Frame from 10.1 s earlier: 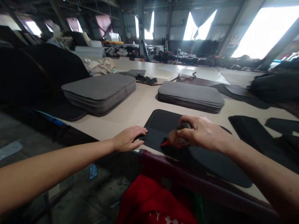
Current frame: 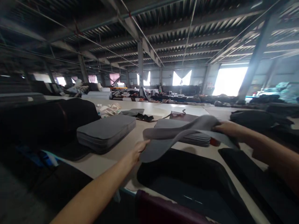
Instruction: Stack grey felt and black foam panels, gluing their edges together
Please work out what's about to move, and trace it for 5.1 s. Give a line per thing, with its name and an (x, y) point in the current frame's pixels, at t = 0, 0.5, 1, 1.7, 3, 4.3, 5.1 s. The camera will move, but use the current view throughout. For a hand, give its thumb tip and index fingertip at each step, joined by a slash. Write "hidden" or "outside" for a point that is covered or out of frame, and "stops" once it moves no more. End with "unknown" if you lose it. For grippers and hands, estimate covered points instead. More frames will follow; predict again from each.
grey felt panel: (183, 133) (183, 160) (177, 170) (178, 175) (187, 177) (192, 180) (186, 177)
left hand: (153, 135)/(154, 139) (147, 142)/(146, 146) unknown
right hand: (212, 126)/(214, 125) (219, 156)/(218, 158) (228, 171)/(229, 175) (225, 176)/(231, 183) (226, 180)/(232, 178) (225, 183)/(232, 184) (227, 179)/(231, 180)

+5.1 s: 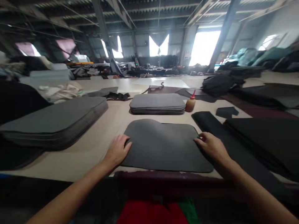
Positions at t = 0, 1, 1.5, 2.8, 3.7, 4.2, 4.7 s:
left hand: (131, 142)/(131, 140) (132, 142)/(130, 140) (132, 142)/(130, 140) (132, 141)/(134, 139) (154, 137)/(156, 134) (154, 138)/(155, 136) (154, 138)/(155, 136)
right hand: (197, 138)/(200, 138) (194, 129)/(194, 130) (195, 126)/(195, 128) (185, 135)/(186, 131) (177, 124)/(176, 126) (170, 124)/(169, 125) (170, 124)/(172, 126)

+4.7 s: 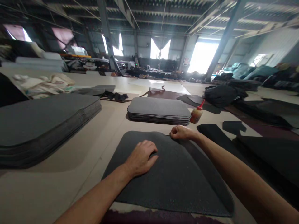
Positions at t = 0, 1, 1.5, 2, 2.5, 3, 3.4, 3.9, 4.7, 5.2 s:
grey felt panel: (164, 169) (163, 167) (165, 165) (164, 164) (163, 164) (162, 166) (162, 165) (161, 164) (159, 162) (160, 161)
left hand: (156, 156)/(157, 154) (160, 157)/(156, 144) (157, 155)/(156, 146) (158, 155)/(157, 146) (159, 157)/(158, 146) (164, 149)/(165, 142) (162, 148)/(161, 133) (163, 149)/(162, 138) (146, 154)/(147, 143) (155, 157)/(155, 144)
right hand: (174, 137)/(176, 139) (169, 150)/(176, 138) (183, 153)/(195, 144) (179, 151)/(192, 143) (175, 149)/(186, 141) (166, 147)/(167, 138) (166, 147)/(169, 136) (171, 147)/(181, 138) (171, 155)/(176, 141) (166, 143)/(173, 134)

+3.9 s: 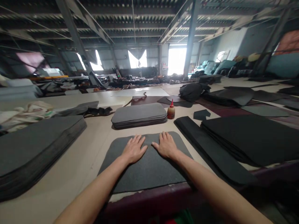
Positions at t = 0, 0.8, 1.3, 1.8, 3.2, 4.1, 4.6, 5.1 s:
grey felt panel: (149, 160) (145, 158) (147, 158) (146, 159) (149, 159) (146, 157) (125, 78) (138, 110)
left hand: (146, 146)/(145, 138) (132, 154)/(132, 145) (140, 154)/(139, 144) (139, 154)/(138, 144) (106, 183)/(112, 165) (84, 175)/(101, 167) unknown
right hand: (152, 143)/(161, 134) (151, 148)/(156, 137) (148, 140)/(154, 132) (148, 143)/(154, 135) (208, 150)/(201, 141) (193, 161)/(183, 154) (160, 84)/(160, 86) (162, 110)/(156, 109)

